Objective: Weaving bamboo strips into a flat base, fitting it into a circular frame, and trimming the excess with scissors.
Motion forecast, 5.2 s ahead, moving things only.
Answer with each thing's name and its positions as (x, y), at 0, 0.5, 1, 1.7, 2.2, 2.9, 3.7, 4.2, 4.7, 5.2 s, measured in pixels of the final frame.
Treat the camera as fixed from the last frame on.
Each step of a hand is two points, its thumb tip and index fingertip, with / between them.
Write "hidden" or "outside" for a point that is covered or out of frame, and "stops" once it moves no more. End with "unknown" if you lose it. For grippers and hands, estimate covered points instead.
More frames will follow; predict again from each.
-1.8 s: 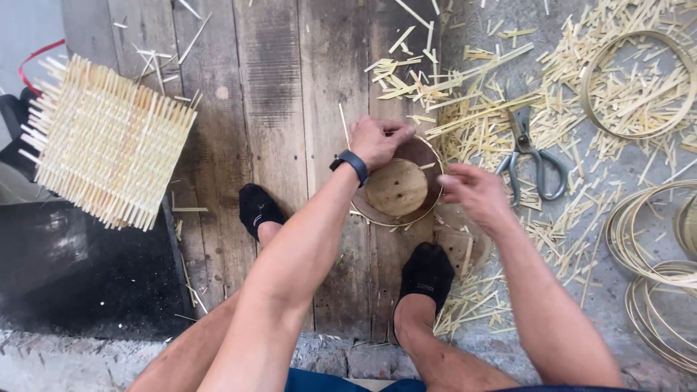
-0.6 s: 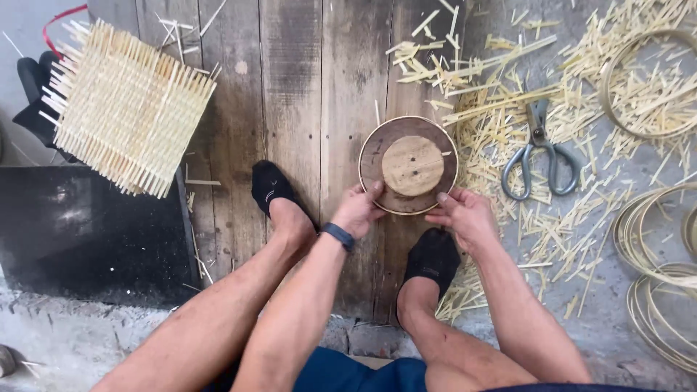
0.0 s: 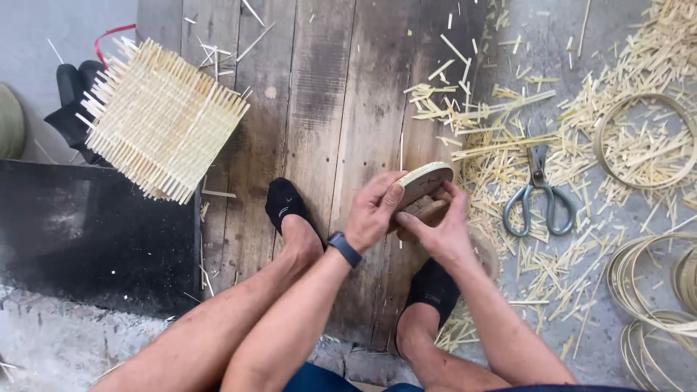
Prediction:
round wooden mold: (420, 194) (479, 218) (433, 192) (416, 168) hidden hidden hidden hidden hidden hidden
round woven bamboo tray: (419, 177) (379, 213) hidden hidden hidden hidden hidden hidden hidden hidden
woven bamboo mat: (163, 120) (163, 120) (163, 120) (292, 77) (410, 176) stops
thin bamboo hoop: (646, 140) (646, 140) (646, 140) (646, 140) (646, 140) (659, 137) (585, 195) (504, 173) (487, 243) (457, 160)
left hand: (400, 187)/(407, 176) (343, 194)/(342, 198) (314, 119)/(301, 83) (322, 138)/(328, 123) (364, 175)/(332, 152) (355, 164)/(321, 139) (544, 186)/(539, 158) (419, 150)/(436, 148) (468, 135)/(457, 189) (402, 131)/(429, 142)
right hand: (403, 217)/(448, 183) (500, 239)/(495, 194) (443, 209)/(440, 182) (461, 194)/(456, 195) (451, 194)/(457, 182) (602, 194)/(609, 180) (571, 259)/(576, 247) (584, 240)/(618, 218) (475, 190)/(469, 174) (539, 141)/(516, 147)

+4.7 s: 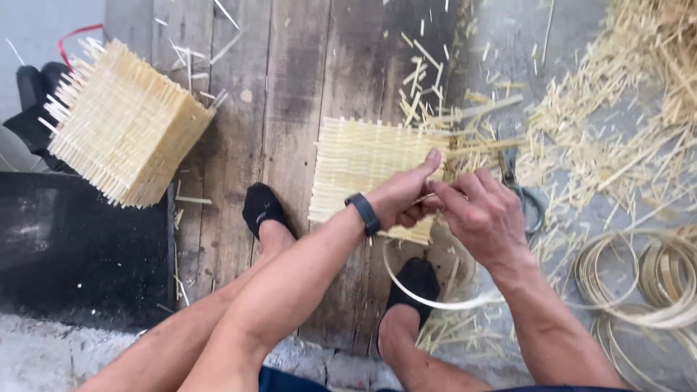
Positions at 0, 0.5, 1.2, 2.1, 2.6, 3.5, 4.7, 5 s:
round wooden mold: hidden hidden hidden hidden hidden hidden (409, 149) (389, 188)
woven bamboo mat: (376, 177) (376, 177) (376, 177) (376, 177) (376, 177) (389, 188) (411, 147) (415, 199)
thin bamboo hoop: (449, 250) (425, 173) (397, 166) (387, 189) (383, 188) (387, 191) (408, 150) (405, 201)
left hand: (432, 148)/(424, 199) (371, 144)/(397, 154) (334, 137)/(342, 134) (345, 174)/(341, 169) (342, 176)/(339, 168) (391, 139)/(393, 137) (408, 165)/(399, 142) (381, 231)/(378, 217)
right hand: (441, 199)/(434, 184) (495, 153)/(475, 158) (466, 175)/(466, 162) (434, 188)/(440, 182) (433, 187)/(438, 182) (380, 226)/(375, 239) (583, 223)/(590, 229) (511, 248)/(520, 237)

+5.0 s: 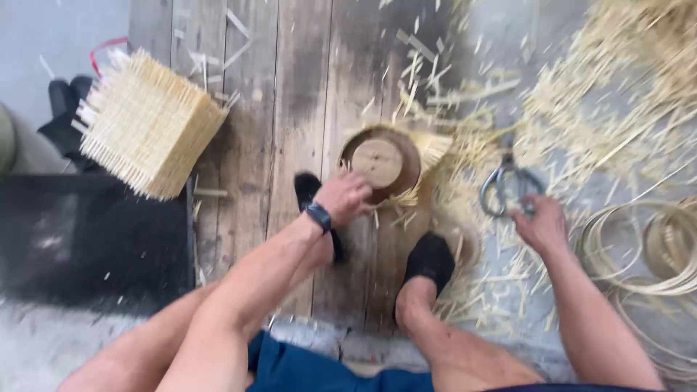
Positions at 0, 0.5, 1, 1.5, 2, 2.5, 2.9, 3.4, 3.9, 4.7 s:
metal scissors: (509, 169) (510, 184) (453, 187) (465, 186) (464, 175) (466, 162) (466, 157) (465, 151) (472, 163) (472, 159)
round wooden mold: (380, 163) (394, 153) (399, 167) (395, 166) (398, 167) (399, 169) (398, 160) (405, 153) stops
woven bamboo mat: (392, 163) (402, 154) (402, 168) (395, 169) (397, 169) (398, 170) (397, 160) (403, 153) (397, 154) (403, 154)
thin bamboo hoop: (380, 164) (393, 153) (399, 168) (395, 167) (398, 167) (399, 169) (398, 160) (405, 153) stops
left hand: (370, 203)/(367, 189) (412, 177)/(410, 125) (420, 187)/(406, 139) (409, 191)/(414, 139) (423, 187)/(399, 137) (409, 196)/(419, 145) (419, 188)/(398, 130) (420, 184)/(427, 130) (400, 200)/(429, 142) (419, 189)/(421, 135)
right hand: (507, 221)/(517, 210) (494, 223)/(498, 213) (446, 209)/(462, 208) (462, 202)/(478, 208) (478, 198)/(490, 196) (462, 184)/(490, 175) (467, 177)/(495, 169) (465, 177)/(493, 167) (483, 178)/(494, 180) (481, 179)/(495, 184)

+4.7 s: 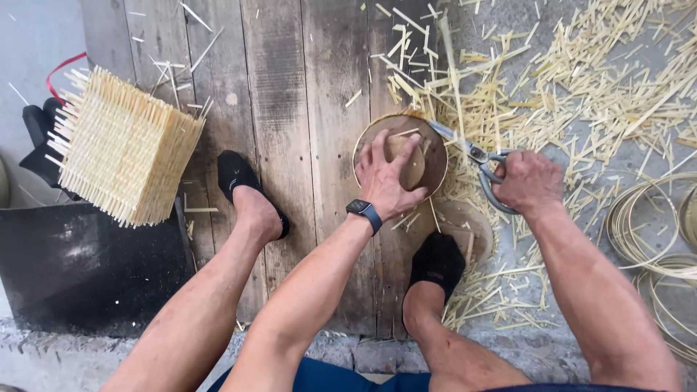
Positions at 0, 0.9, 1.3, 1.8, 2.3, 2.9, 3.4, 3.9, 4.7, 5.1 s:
metal scissors: (479, 156) (474, 154) (480, 155) (535, 144) stops
round wooden mold: (401, 159) (401, 164) (402, 172) (409, 181) (410, 182) (406, 179) (407, 173) (403, 195) (442, 218) (383, 180)
woven bamboo mat: (401, 159) (401, 164) (401, 172) (408, 182) (409, 182) (406, 178) (409, 172) (407, 175) (323, 8) hidden
thin bamboo hoop: (401, 159) (401, 164) (401, 172) (408, 182) (409, 182) (406, 178) (409, 172) (407, 178) (323, 8) hidden
left hand: (422, 194)/(417, 137) (403, 198)/(427, 151) (395, 206)/(429, 164) (403, 116)/(406, 133) (418, 132)/(408, 132) (369, 174)/(361, 171) (378, 194)/(385, 196) (397, 185)/(395, 168) (314, 102)/(325, 95) (358, 159)/(365, 155)
right hand: (493, 173)/(509, 176) (491, 170)/(509, 163) (493, 170)/(514, 175) (452, 174)/(455, 161) (445, 162)/(450, 161) (443, 194)/(441, 197) (437, 205)/(436, 210) (390, 213)/(424, 186) (470, 233)/(467, 206) (445, 176)/(409, 171)

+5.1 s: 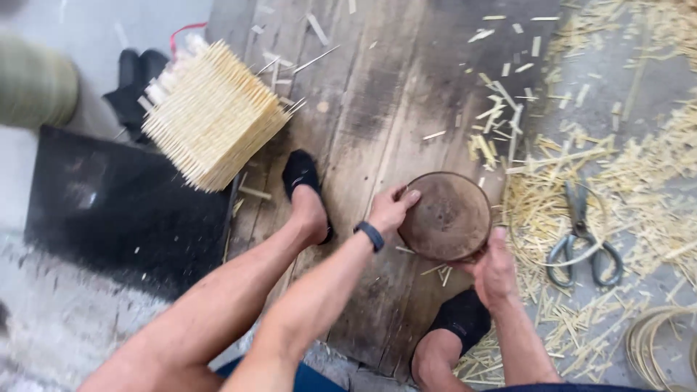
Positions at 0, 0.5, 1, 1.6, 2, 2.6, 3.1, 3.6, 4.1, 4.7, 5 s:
woven bamboo mat: (207, 112) (210, 108) (296, 105) (289, 104) (336, 50) (438, 206) stops
thin bamboo hoop: (564, 223) (564, 223) (564, 223) (564, 223) (564, 223) (564, 223) (564, 223) (574, 219) (599, 276) (519, 267) (488, 230)
left hand: (413, 191)/(416, 189) (236, 140)/(215, 119) (302, 140)/(299, 136) (283, 164)/(281, 124) (310, 120)/(319, 77) (388, 194)/(386, 186) (387, 185)/(359, 166) (440, 196)/(436, 172) (520, 224)/(530, 227) (476, 171)/(476, 223) (431, 162)/(441, 176)
right hand: (503, 231)/(465, 216) (469, 248)/(466, 243) (492, 247)/(485, 242) (493, 259)/(484, 256) (511, 240)/(493, 235) (471, 222)/(477, 214) (544, 265)/(566, 255) (610, 242)/(607, 242) (571, 238)/(621, 224) (501, 218)/(502, 210) (572, 215)/(535, 222)

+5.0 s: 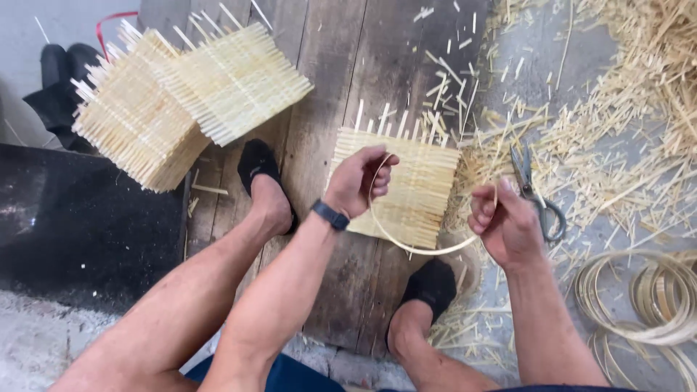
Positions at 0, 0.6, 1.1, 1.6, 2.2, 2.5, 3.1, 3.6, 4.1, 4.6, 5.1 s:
metal scissors: (528, 194) (528, 194) (528, 194) (528, 194) (528, 194) (528, 194) (528, 194) (528, 194) (528, 194) (528, 194) (521, 213)
woven bamboo mat: (394, 186) (394, 186) (394, 186) (394, 186) (394, 186) (389, 195) (394, 179) (385, 181) (380, 193) (420, 206) (431, 183)
thin bamboo hoop: (433, 198) (410, 170) (394, 186) (392, 198) (388, 194) (384, 203) (392, 184) (386, 185) (379, 194) (413, 200) (423, 184)
left hand: (379, 143)/(390, 155) (353, 142)/(358, 137) (351, 168)/(350, 162) (350, 182)/(345, 178) (348, 184)/(344, 177) (367, 163)/(360, 158) (398, 141)/(396, 144) (392, 144)/(388, 150) (390, 173)/(383, 150) (392, 244)/(392, 232) (424, 203)/(415, 158)
right hand: (510, 179)/(480, 190) (474, 171)/(480, 163) (439, 188)/(444, 187) (438, 190)/(443, 188) (438, 190)/(444, 186) (421, 196)/(429, 206) (383, 227)/(383, 237) (405, 148)/(407, 146) (494, 149)/(479, 149) (515, 241)/(523, 233) (502, 243)/(515, 234)

